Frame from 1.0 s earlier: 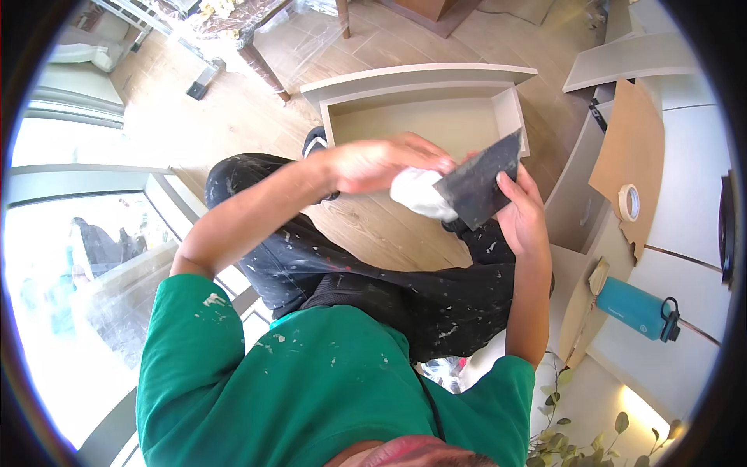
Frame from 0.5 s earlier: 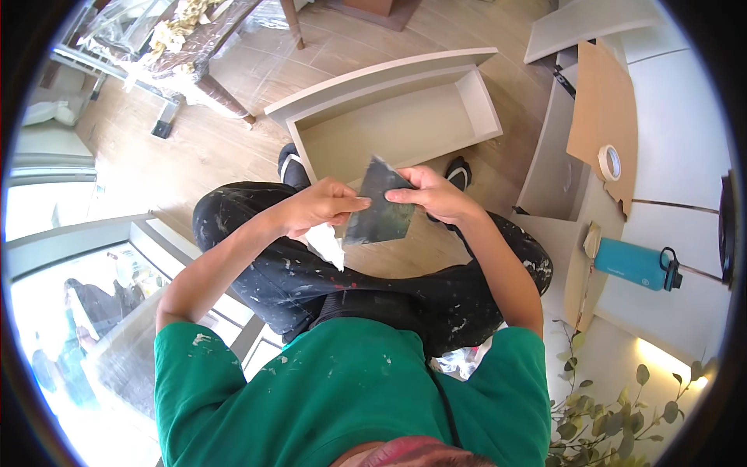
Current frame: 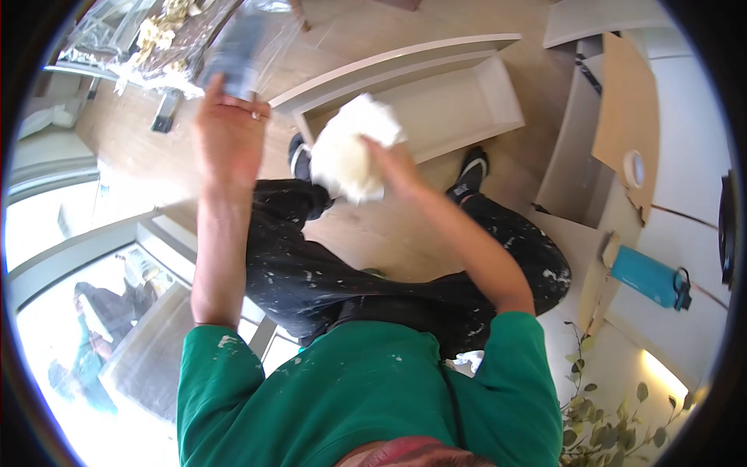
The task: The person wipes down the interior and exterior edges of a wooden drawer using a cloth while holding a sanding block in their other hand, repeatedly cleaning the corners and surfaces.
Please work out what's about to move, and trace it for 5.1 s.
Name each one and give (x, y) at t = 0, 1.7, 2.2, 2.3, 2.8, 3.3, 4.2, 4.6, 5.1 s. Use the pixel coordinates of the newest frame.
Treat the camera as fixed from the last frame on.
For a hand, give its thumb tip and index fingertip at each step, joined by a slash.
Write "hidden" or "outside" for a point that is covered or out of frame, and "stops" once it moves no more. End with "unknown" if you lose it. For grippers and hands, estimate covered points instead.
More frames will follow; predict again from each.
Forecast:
white cloth: (354, 148) (337, 128) (451, 109) (440, 90) (326, 80) (530, 64) (309, 90) (195, 14) (205, 30)
dark flat sanding pad: (237, 55) outside (184, 78) (179, 84) (207, 61) (208, 36) (286, 35) (156, 7) (171, 42)
left hand: (215, 85)/(225, 86) (208, 54)/(219, 31) (188, 87)/(194, 99) (185, 90)/(192, 101) (200, 84)/(207, 87) (209, 65)/(214, 76) (284, 38)/(304, 35) (176, 4)/(182, 7) (172, 40)/(164, 56)
right hand: (359, 139)/(353, 127) (363, 106)/(349, 105) (461, 97)/(450, 84) (433, 80)/(432, 69) (336, 85)/(326, 69) (528, 69)/(529, 61) (534, 203)/(533, 178) (552, 268)/(556, 263) (547, 272)/(551, 266)

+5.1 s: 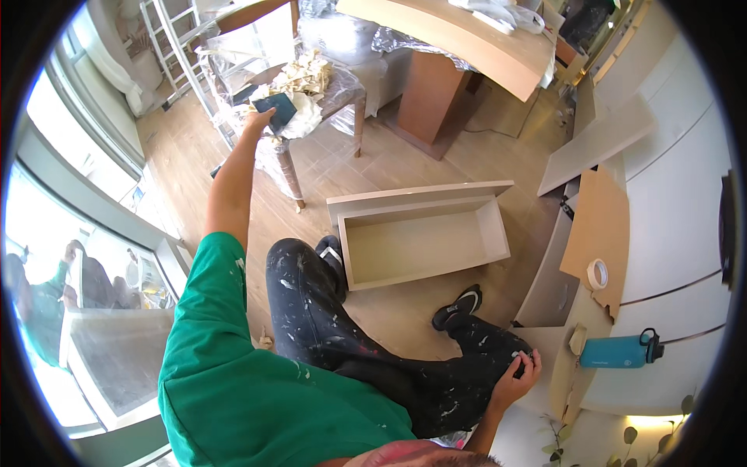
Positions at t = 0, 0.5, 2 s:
left hand: (274, 109)/(261, 117) (258, 130)/(253, 123) (311, 248)/(302, 236)
right hand: (519, 359)/(522, 355) (518, 369)/(521, 361) (483, 353)/(472, 345)

